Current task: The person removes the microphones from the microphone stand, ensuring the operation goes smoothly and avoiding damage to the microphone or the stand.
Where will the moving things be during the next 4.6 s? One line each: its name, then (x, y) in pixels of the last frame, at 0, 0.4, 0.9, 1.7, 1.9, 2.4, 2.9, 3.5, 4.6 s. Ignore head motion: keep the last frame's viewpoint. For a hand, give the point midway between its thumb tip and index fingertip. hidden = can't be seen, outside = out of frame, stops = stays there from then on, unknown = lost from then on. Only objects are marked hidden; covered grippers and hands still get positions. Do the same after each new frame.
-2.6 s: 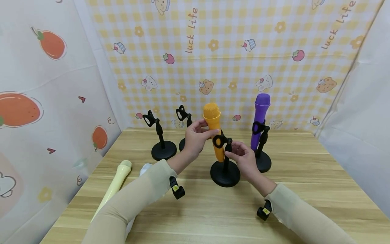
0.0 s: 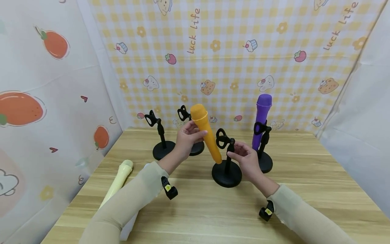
orange microphone: (207, 134) (207, 137) (204, 141) (202, 149) (200, 151) (195, 157) (191, 164) (187, 172) (178, 183)
black microphone stand: (229, 161) (229, 161) (229, 161) (229, 161) (229, 161) (229, 155) (227, 148) (223, 142) (222, 133)
left hand: (204, 126) (202, 128) (201, 130) (199, 135) (198, 137) (194, 141) (189, 148) (185, 154) (178, 165)
right hand: (228, 149) (229, 148) (229, 149) (228, 148) (229, 148) (230, 141) (227, 135) (224, 129) (221, 119)

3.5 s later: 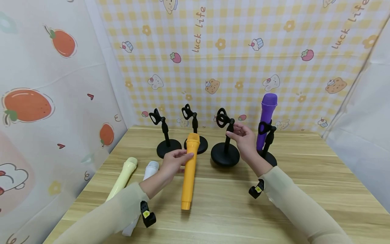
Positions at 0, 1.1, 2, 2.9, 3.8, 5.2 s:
orange microphone: (190, 170) (181, 181) (178, 188) (175, 193) (175, 196) (174, 196)
black microphone stand: (227, 141) (226, 132) (225, 130) (224, 130) stops
left hand: (189, 153) (182, 164) (179, 172) (177, 178) stops
right hand: (228, 128) (225, 119) (224, 117) (222, 117) stops

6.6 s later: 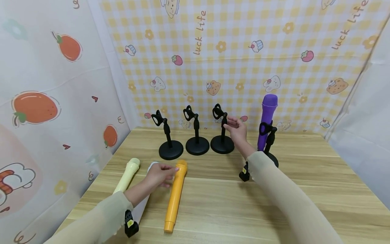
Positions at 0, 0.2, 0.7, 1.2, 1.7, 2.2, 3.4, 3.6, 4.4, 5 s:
left hand: (174, 170) (174, 166) (180, 158) (188, 152) (199, 147) (213, 142) (237, 129) (240, 128) (252, 117) (261, 112)
right hand: (225, 121) (226, 122) (227, 128) (232, 133) (237, 138) (245, 142) (271, 141) (272, 141) (269, 139) (268, 139)

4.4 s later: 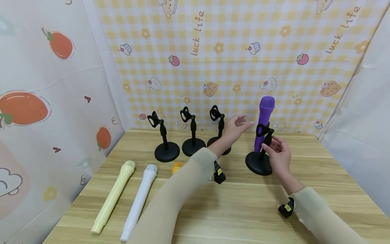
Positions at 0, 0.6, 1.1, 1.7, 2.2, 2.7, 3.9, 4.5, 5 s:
purple microphone: (263, 125) (263, 125) (262, 125) (262, 125) (262, 125) (259, 123) (249, 128) (245, 132) (242, 136)
black microphone stand: (263, 150) (263, 151) (264, 150) (264, 150) (264, 150) (263, 150) (255, 155) (252, 160) (250, 164)
left hand: (249, 118) (259, 113) (265, 114) (265, 114) (264, 115) (261, 113) (251, 119) (247, 124) (244, 128)
right hand: (266, 141) (265, 141) (265, 141) (265, 140) (264, 140) (263, 139) (255, 143) (253, 148) (250, 152)

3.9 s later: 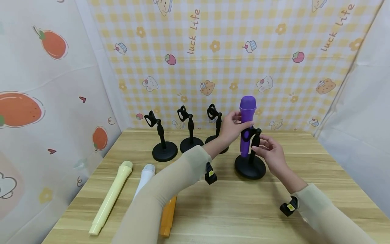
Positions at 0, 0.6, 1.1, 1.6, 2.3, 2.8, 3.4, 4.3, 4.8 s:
purple microphone: (246, 127) (242, 131) (240, 135) (238, 138) stops
black microphone stand: (253, 153) (249, 158) (247, 162) (246, 165) stops
left hand: (248, 117) (244, 123) (242, 126) (239, 129) (239, 132) stops
right hand: (253, 141) (250, 147) (248, 150) (246, 153) stops

